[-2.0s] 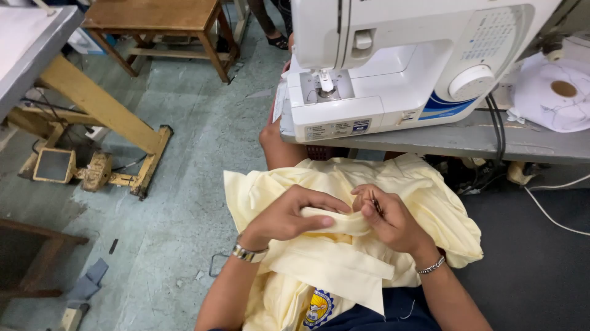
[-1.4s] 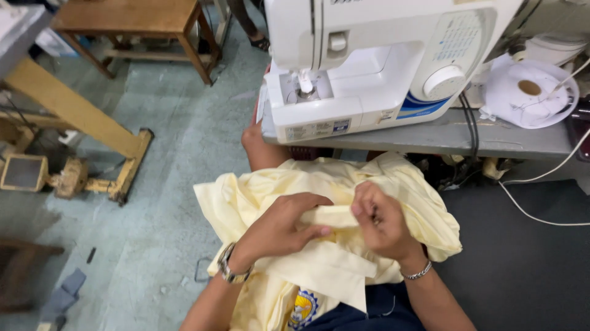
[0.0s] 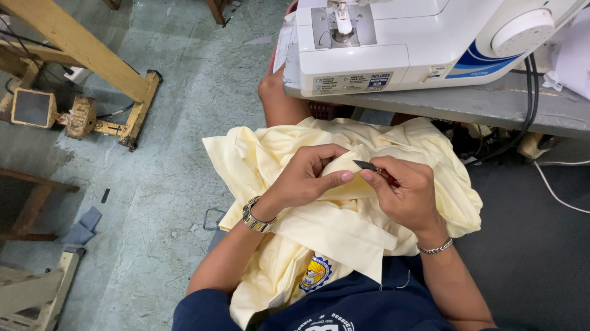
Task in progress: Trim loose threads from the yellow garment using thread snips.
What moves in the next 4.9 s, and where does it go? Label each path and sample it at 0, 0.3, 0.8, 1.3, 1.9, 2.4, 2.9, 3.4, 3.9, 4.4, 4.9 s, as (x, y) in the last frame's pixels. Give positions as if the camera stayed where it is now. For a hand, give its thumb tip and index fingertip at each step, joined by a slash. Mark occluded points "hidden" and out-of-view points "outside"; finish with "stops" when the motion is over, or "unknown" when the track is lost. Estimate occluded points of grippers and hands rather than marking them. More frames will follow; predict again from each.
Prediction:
pale yellow polo shirt: (343, 207) (343, 208) (343, 206) (345, 203) (351, 195) (369, 205) (353, 202) (352, 204) (355, 198) (353, 197) (342, 194)
red thread snips: (376, 171) (385, 168) (383, 167) (388, 161) (417, 166) (436, 159) (387, 172) (384, 174) (412, 158) (422, 163) (397, 175)
left hand: (353, 175)/(360, 162) (343, 171)/(356, 148) (349, 175)/(361, 160) (353, 183)/(365, 170) (308, 162)/(319, 162) (366, 186)/(364, 181) (356, 166)/(348, 167) (363, 176)/(354, 177) (345, 185)/(369, 157) (285, 187)/(308, 187) (320, 138)/(318, 137)
right hand: (365, 165)/(368, 174) (374, 163)/(376, 173) (370, 163)/(373, 171) (393, 160)/(383, 174) (397, 160)/(413, 166) (425, 147)/(430, 160) (376, 171)/(379, 178) (371, 169)/(374, 180) (408, 158)/(397, 158) (412, 157)/(398, 158) (355, 180)/(388, 178)

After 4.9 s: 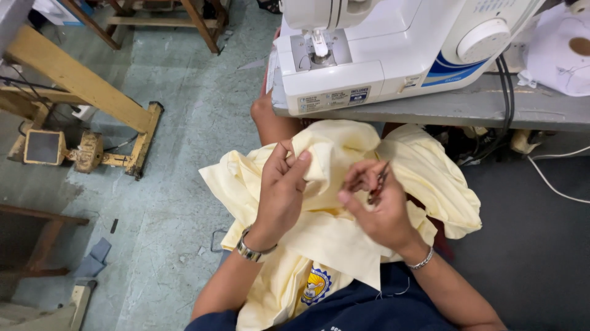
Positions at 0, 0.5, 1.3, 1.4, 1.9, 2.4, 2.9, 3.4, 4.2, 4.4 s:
pale yellow polo shirt: (330, 207) (317, 150) (321, 173) (312, 170) (370, 214) (333, 236) (326, 235) (330, 222) (328, 227) (329, 229)
red thread snips: (379, 184) hidden hidden hidden hidden (352, 202) (339, 217) (355, 214) (348, 210) (350, 210)
left hand: (304, 156)/(303, 155) (409, 205)/(488, 188) outside outside (265, 166)/(259, 172) (300, 208)/(289, 210) (313, 213)/(297, 214) (303, 191)/(303, 205) (313, 215)/(318, 199) (313, 215)/(315, 186)
right hand: (341, 192)/(371, 188) (359, 147)/(365, 135) (410, 142)/(430, 149) (430, 161)/(458, 163) (550, 168)/(549, 162) (328, 206)/(331, 195) (319, 203)/(315, 205) (342, 193)/(335, 200) (346, 221)/(336, 201) (339, 211)/(345, 202)

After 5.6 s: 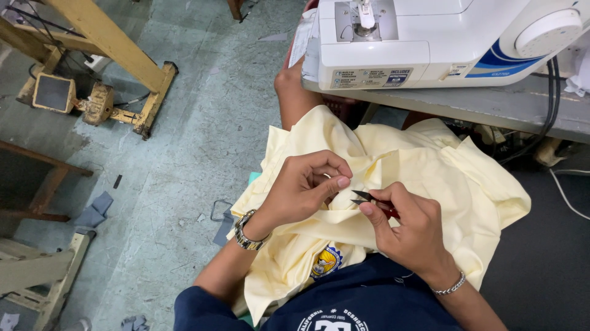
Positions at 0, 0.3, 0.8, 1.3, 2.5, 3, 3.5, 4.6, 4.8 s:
pale yellow polo shirt: (355, 216) (353, 216) (353, 216) (352, 214) (383, 188) (380, 187) (355, 212) (361, 213) (360, 213)
red thread snips: (376, 202) (379, 201) (376, 201) (378, 205) (344, 245) (368, 227) (370, 195) (386, 190) (384, 189)
left hand: (349, 178)/(346, 181) (349, 177)/(346, 180) (350, 179)/(348, 181) (346, 175)/(348, 172) (364, 203)/(354, 198) (353, 163)/(355, 181) (346, 169)/(352, 178) (359, 182)/(370, 177) (364, 184)/(374, 178)
right hand: (363, 207)/(376, 198) (366, 205)/(378, 198) (363, 202)/(376, 199) (351, 215)/(369, 195) (349, 228)/(338, 230) (346, 221)/(349, 208) (375, 189)/(362, 197) (371, 186)/(381, 187) (370, 185)/(380, 185)

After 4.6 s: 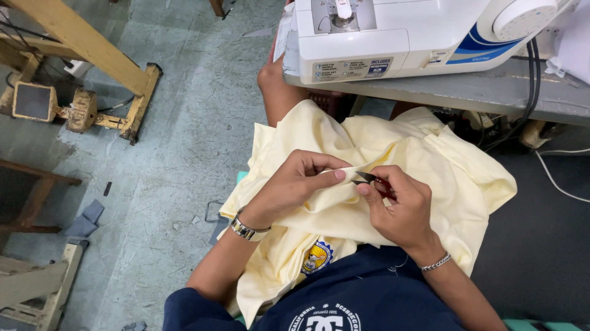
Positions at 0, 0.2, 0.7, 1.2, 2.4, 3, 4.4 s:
pale yellow polo shirt: (350, 207) (350, 207) (349, 208) (350, 209) (351, 210) (351, 209) (338, 199)
red thread snips: (374, 182) (372, 182) (374, 182) (373, 191) (373, 186) (371, 186) (367, 207)
left hand: (347, 176)/(357, 170) (352, 178)/(362, 171) (347, 175)/(356, 171) (341, 174)/(351, 172) (338, 173)/(341, 176) (341, 174)/(342, 179) (337, 162)/(339, 174)
right hand: (360, 179)/(370, 180) (358, 178)/(368, 178) (361, 179)/(372, 180) (361, 186)/(364, 188) (360, 182)/(367, 184) (359, 179)/(364, 182) (344, 203)/(348, 188)

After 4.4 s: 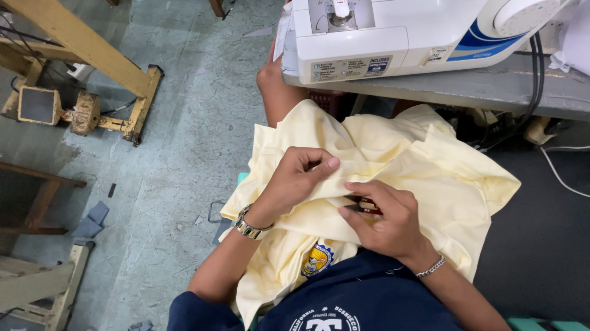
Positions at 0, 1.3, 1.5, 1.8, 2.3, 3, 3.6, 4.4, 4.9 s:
pale yellow polo shirt: (336, 198) (354, 208) (355, 208) (352, 213) (352, 214) (352, 212) (351, 213) (356, 215) (345, 210)
red thread snips: (366, 206) (386, 179) (390, 175) (376, 187) (376, 187) (379, 188) (382, 189) (385, 206) (374, 201)
left hand: (336, 161)/(337, 172) (348, 182)/(348, 185) (351, 179)/(352, 183) (353, 185)/(355, 180) (353, 188)/(358, 182) (349, 188)/(356, 181) (348, 191)/(353, 183) (358, 178)/(359, 176) (337, 159)/(340, 172)
right hand: (342, 202)/(346, 186) (371, 168)/(366, 171) (374, 167)/(372, 165) (369, 178)/(361, 184) (365, 183)/(374, 183) (367, 183)/(376, 185) (363, 186)/(372, 180) (379, 186)/(371, 191) (365, 187)/(356, 188)

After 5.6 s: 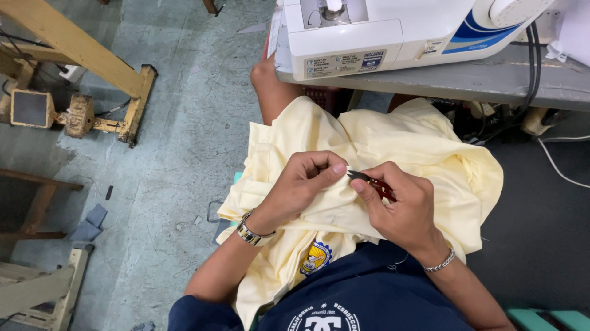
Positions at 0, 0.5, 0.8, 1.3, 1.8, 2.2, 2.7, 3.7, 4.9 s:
red thread snips: (372, 184) (375, 191) (379, 193) (381, 186) (384, 193) (385, 203) (382, 191) (387, 204) (370, 194)
left hand: (344, 163)/(348, 176) (341, 162)/(343, 173) (346, 171)/(347, 180) (351, 180)/(354, 184) (348, 179)/(353, 181) (351, 174)/(360, 180) (353, 187)/(365, 179) (340, 185)/(347, 186) (332, 176)/(337, 187)
right hand: (359, 176)/(364, 178) (350, 190)/(354, 172) (369, 185)/(371, 186) (368, 182)/(378, 185) (359, 195)/(369, 182) (373, 187)/(382, 198) (370, 183)/(375, 195) (369, 193)/(378, 192) (362, 188)/(357, 191)

